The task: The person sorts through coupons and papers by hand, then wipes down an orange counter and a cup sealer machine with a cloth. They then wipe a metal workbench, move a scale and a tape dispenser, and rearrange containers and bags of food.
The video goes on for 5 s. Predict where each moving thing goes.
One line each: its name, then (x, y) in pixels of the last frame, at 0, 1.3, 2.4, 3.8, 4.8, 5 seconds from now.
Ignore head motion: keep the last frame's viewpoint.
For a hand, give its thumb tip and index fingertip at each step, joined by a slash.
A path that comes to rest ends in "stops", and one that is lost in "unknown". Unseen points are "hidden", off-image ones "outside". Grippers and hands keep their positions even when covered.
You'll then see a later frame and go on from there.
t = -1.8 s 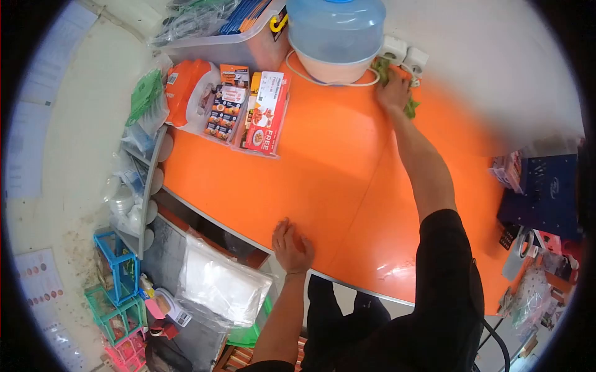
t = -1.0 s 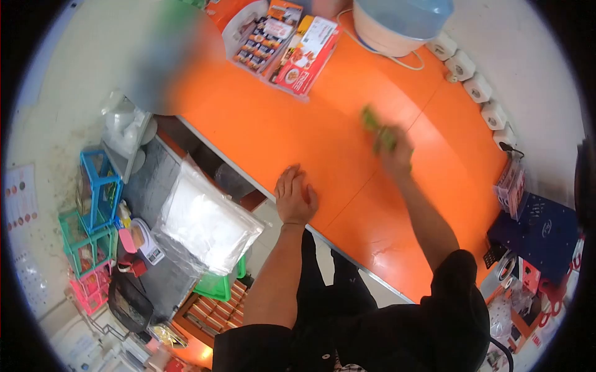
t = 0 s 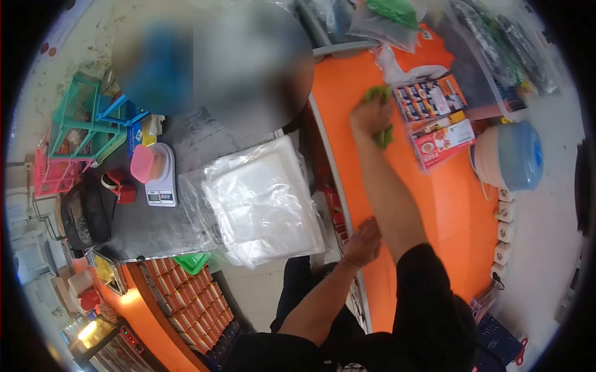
green cloth: (380, 113) (394, 371) (383, 369) (398, 360) outside outside
left hand: (377, 242)/(380, 230) (326, 308)/(317, 309) (410, 294)/(413, 285) (416, 350)/(418, 344) outside outside
right hand: (362, 101)/(373, 94) outside outside outside outside outside

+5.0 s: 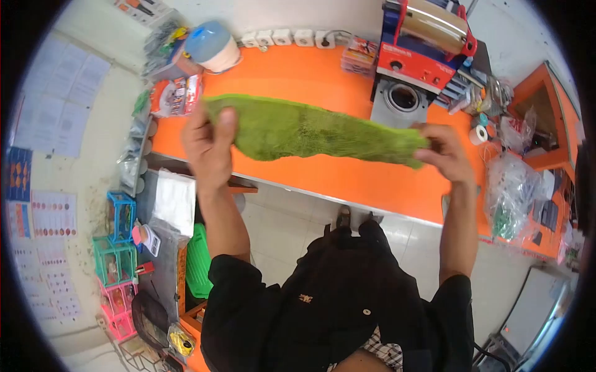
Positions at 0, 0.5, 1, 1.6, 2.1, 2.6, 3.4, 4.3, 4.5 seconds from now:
green cloth: (312, 132) (329, 297) (439, 165) (450, 220) (452, 219) (463, 230) (420, 249) (457, 201) (454, 211)
left hand: (226, 113)/(224, 103) (147, 217)/(175, 215) (377, 118)/(377, 114) (413, 176)/(408, 184) (436, 208)/(430, 207) (440, 215)/(441, 217) (345, 122)/(372, 111) (437, 203)/(445, 176) (431, 200)/(438, 187)
right hand: (413, 157)/(416, 149) (486, 295)/(500, 308) (510, 206)/(513, 206) (506, 222)/(506, 218) (485, 233)/(484, 230) (497, 240)/(499, 234) (548, 297)/(537, 308) (482, 191)/(485, 188) (489, 202)/(491, 201)

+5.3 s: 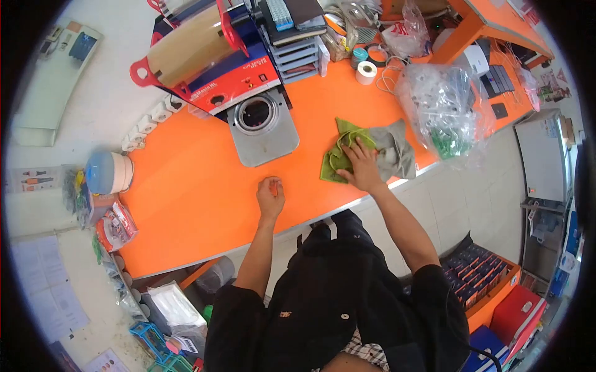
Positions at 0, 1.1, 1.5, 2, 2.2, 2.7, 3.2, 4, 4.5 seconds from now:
green cloth: (345, 151) (299, 87) (330, 88) (318, 109) (328, 93) (318, 98) (317, 99) (316, 105) (319, 115)
cup sealer's sliding metal tray: (263, 128) (263, 128) (263, 128) (263, 128) (263, 128) (263, 128) (263, 128) (254, 105) (249, 105)
left hand: (281, 183)/(278, 180) (279, 175)/(265, 164) unknown
right hand: (342, 169)/(344, 148) (306, 103)/(296, 96) (331, 94)/(336, 86) (322, 109)/(327, 94) (319, 102)/(316, 91) (309, 117)/(302, 109) (307, 113)/(300, 109) (301, 125)/(297, 114) (294, 123)/(295, 113)

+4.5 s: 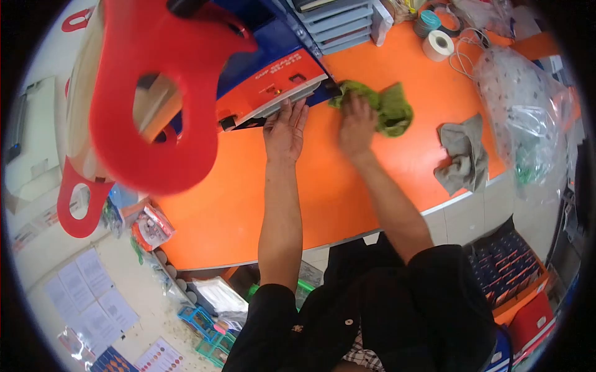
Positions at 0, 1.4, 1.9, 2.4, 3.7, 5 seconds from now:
green cloth: (380, 107) (427, 94) (425, 63) (425, 56) (418, 56) (387, 77)
right hand: (347, 118)/(346, 102) (408, 94)/(411, 77) (399, 61)/(392, 49) (390, 47)/(385, 38) (384, 65)/(380, 59) (358, 93)/(352, 88)

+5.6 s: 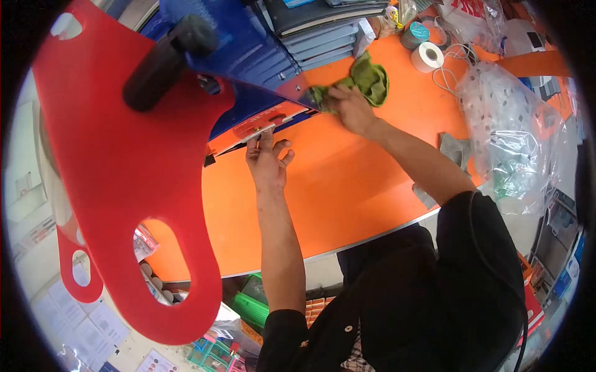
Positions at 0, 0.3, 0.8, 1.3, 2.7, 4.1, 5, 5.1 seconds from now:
green cloth: (359, 83) (359, 79) (356, 72) (367, 88) (283, 218) (267, 230) (261, 230) (282, 217)
cup sealer's sliding metal tray: (258, 134) (258, 133) (267, 128) (266, 128) (284, 161) (274, 169) stops
left hand: (267, 128)/(268, 127) (267, 130)/(267, 130) (265, 128)/(266, 127) (269, 131)/(270, 131) (272, 203)/(298, 199) (253, 197)/(268, 188) (242, 177)/(265, 183) (243, 176)/(265, 182)
right hand: (330, 107)/(326, 101) (332, 101)/(324, 99) (327, 98)/(321, 90) (332, 107)/(327, 103) (300, 208)/(293, 202) (313, 208)/(329, 184) (289, 200)/(298, 199) (307, 190)/(317, 192)

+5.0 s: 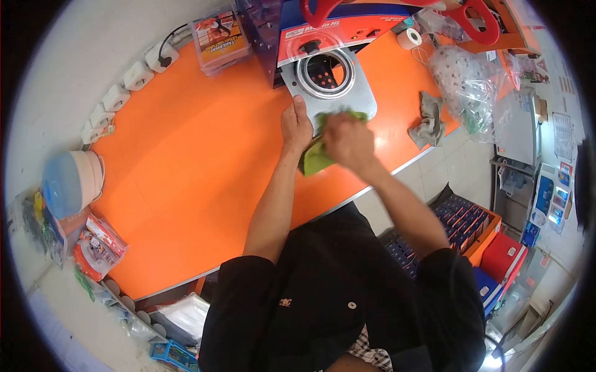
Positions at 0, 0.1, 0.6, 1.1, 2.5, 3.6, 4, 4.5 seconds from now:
green cloth: (326, 144) (349, 126) (318, 153) (342, 178) (370, 172) stops
grey cloth: (428, 121) (428, 121) (428, 121) (428, 121) (329, 123) (354, 91) (354, 69) (371, 110)
left hand: (297, 96)/(307, 112) (298, 96)/(307, 111) (300, 95)/(306, 112) (297, 96)/(306, 109) (300, 96)/(297, 122) (300, 97)/(299, 121) (312, 113)/(319, 105) (307, 121)/(318, 115)
right hand: (339, 122)/(345, 122) (355, 111)/(361, 114) (331, 126)/(336, 128) (343, 158)/(345, 152) (329, 136)/(330, 132) (353, 95)/(355, 93) (361, 67)/(361, 62) (365, 117)/(366, 113)

